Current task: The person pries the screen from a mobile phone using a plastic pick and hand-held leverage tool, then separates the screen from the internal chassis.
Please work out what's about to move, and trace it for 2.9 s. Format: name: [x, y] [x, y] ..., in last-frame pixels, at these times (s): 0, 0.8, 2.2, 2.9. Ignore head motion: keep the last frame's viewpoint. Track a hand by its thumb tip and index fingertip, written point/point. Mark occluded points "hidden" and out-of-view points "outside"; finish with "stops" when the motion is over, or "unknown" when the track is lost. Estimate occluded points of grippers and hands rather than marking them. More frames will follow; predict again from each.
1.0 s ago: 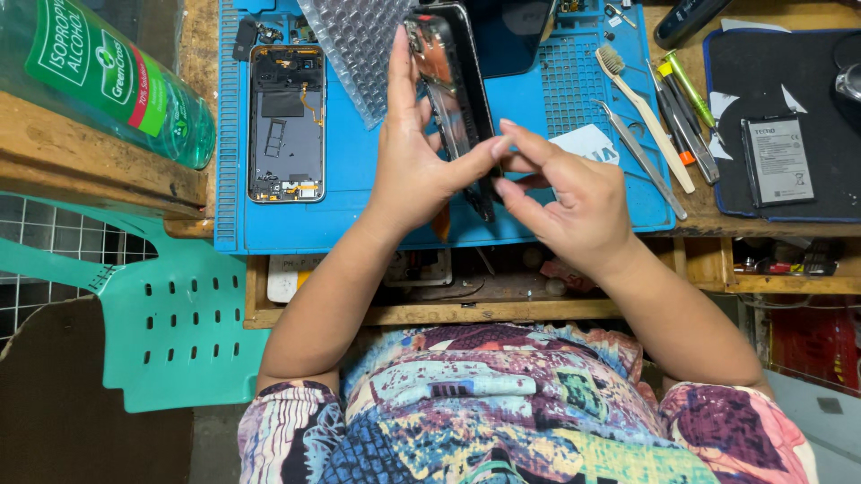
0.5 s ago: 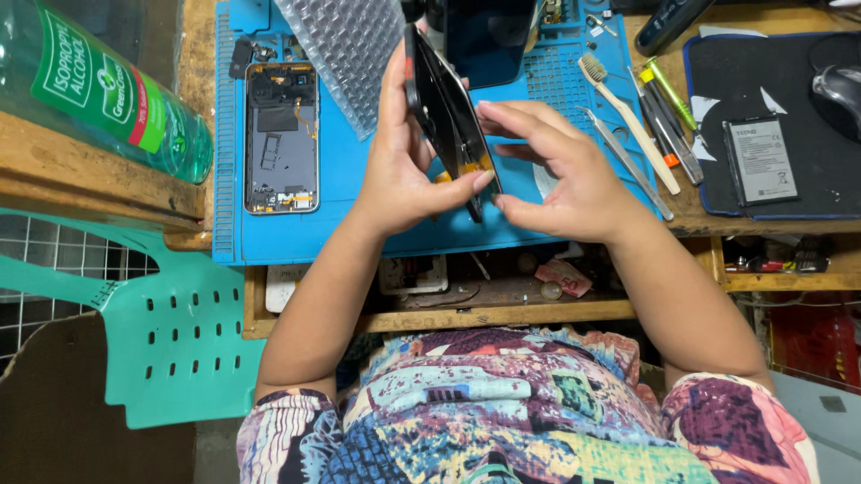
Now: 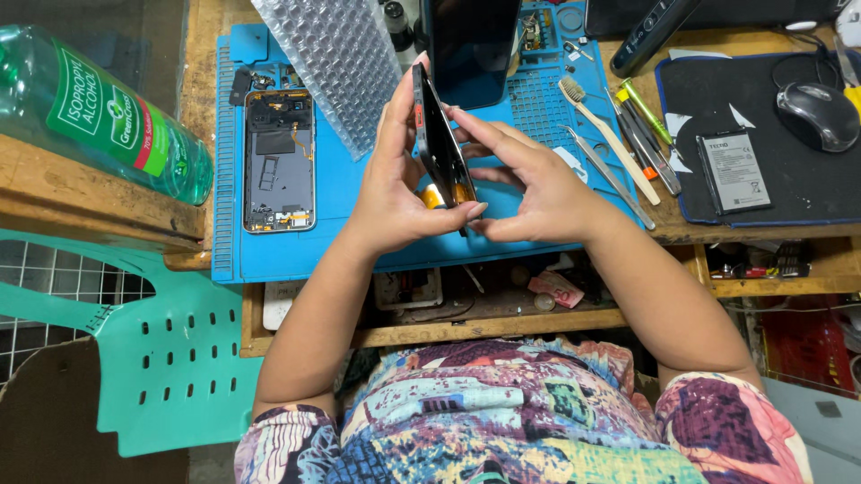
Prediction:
black phone chassis frame: [433, 141] [403, 131] [395, 146] [388, 147]
phone screen with orange flex cable: [453, 141] [557, 103] [646, 27] [535, 48]
left hand: [480, 207]/[415, 72] [465, 193]/[373, 64] [446, 211]/[355, 78] [435, 208]/[353, 83]
right hand: [484, 229]/[455, 112] [507, 196]/[543, 81] [589, 103]/[722, 6] [511, 51]/[554, 12]

